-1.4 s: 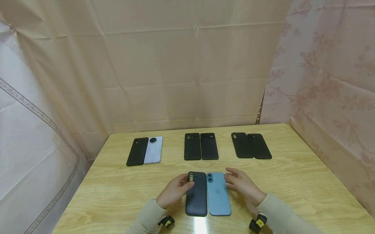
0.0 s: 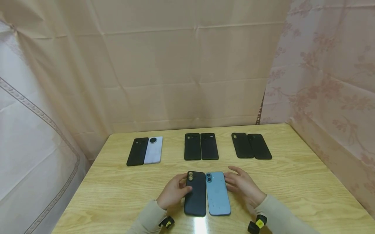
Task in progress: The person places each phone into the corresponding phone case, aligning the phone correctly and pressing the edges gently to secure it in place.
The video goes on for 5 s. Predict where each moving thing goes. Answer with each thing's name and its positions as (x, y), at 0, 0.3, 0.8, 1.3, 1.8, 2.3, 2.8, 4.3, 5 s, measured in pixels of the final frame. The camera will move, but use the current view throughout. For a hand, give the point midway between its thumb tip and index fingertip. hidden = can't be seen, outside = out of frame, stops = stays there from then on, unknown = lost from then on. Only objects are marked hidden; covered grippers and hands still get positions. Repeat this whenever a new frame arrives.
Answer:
black phone case: (196, 194) (196, 194) (197, 193) (197, 192) (197, 192) (197, 191) (195, 189) (188, 169) (195, 163)
light blue phone: (218, 194) (217, 193) (217, 192) (217, 191) (216, 191) (217, 190) (217, 187) (217, 167) (211, 163)
left hand: (190, 181) (190, 180) (190, 180) (190, 179) (190, 179) (190, 177) (188, 175) (179, 157) (185, 151)
right hand: (228, 170) (229, 170) (227, 173) (223, 178) (221, 178) (222, 178) (223, 176) (225, 157) (215, 152)

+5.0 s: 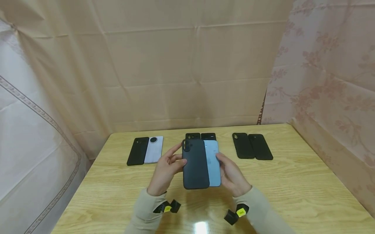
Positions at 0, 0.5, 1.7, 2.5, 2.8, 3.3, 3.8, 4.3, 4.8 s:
black phone case: (195, 164) (201, 164) (205, 166) (206, 167) (205, 167) (204, 168) (204, 168) (203, 168) (206, 166)
light blue phone: (212, 163) (214, 164) (205, 166) (206, 167) (205, 167) (204, 168) (204, 168) (203, 168) (206, 166)
left hand: (185, 151) (191, 152) (195, 155) (193, 149) (193, 145) stops
right hand: (215, 152) (215, 151) (209, 154) (209, 154) (208, 155) (207, 155) (207, 156) (207, 156) (210, 154)

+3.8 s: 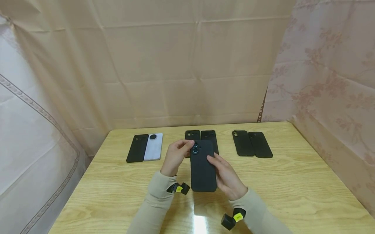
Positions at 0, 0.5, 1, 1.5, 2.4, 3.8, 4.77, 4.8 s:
black phone case: (203, 166) (203, 166) (206, 164) (214, 155) (218, 153) (214, 163) (210, 156) (210, 155)
light blue phone: (203, 166) (203, 166) (206, 164) (214, 155) (218, 153) (214, 163) (210, 156) (210, 155)
left hand: (195, 142) (194, 143) (195, 143) (201, 155) (211, 169) (198, 168) (193, 156) (192, 155)
right hand: (207, 153) (206, 154) (210, 152) (220, 144) (224, 142) (226, 149) (222, 147) (222, 146)

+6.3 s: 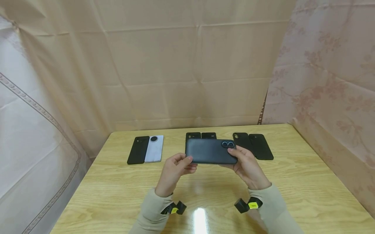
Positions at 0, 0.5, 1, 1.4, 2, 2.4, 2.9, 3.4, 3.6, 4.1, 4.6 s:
black phone case: (211, 151) (211, 152) (211, 153) (211, 153) (210, 152) (207, 156) (206, 156) (200, 152) stops
light blue phone: (211, 151) (211, 152) (211, 153) (211, 153) (210, 152) (207, 156) (206, 156) (200, 152) stops
left hand: (194, 159) (194, 161) (193, 162) (193, 161) (191, 158) (189, 154) (187, 154) (182, 151) stops
right hand: (225, 147) (225, 147) (225, 148) (225, 147) (224, 147) (220, 150) (220, 150) (216, 152) stops

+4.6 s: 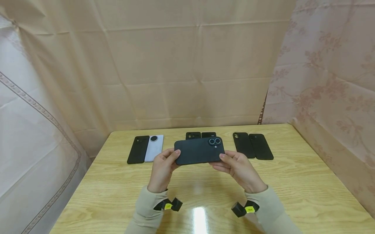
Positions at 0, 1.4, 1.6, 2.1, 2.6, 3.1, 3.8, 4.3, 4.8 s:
black phone case: (199, 151) (204, 149) (205, 149) (204, 153) (201, 160) (203, 161) (209, 161) (222, 166) (240, 172)
light blue phone: (199, 151) (204, 149) (205, 149) (204, 153) (201, 160) (203, 161) (209, 161) (222, 166) (240, 172)
left hand: (181, 150) (187, 152) (188, 153) (189, 153) (190, 156) (194, 160) (201, 166) (213, 169) (231, 174)
right hand: (216, 154) (210, 155) (212, 154) (212, 155) (209, 159) (212, 156) (218, 160) (231, 163) (249, 168)

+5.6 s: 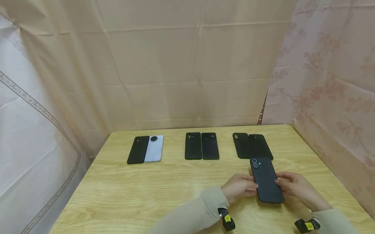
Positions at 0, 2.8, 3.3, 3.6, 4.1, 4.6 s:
black phone case: (267, 180) (296, 188) stops
light blue phone: (267, 180) (295, 189) stops
left hand: (258, 183) (292, 191) (280, 187) (263, 176) (222, 162) (177, 153)

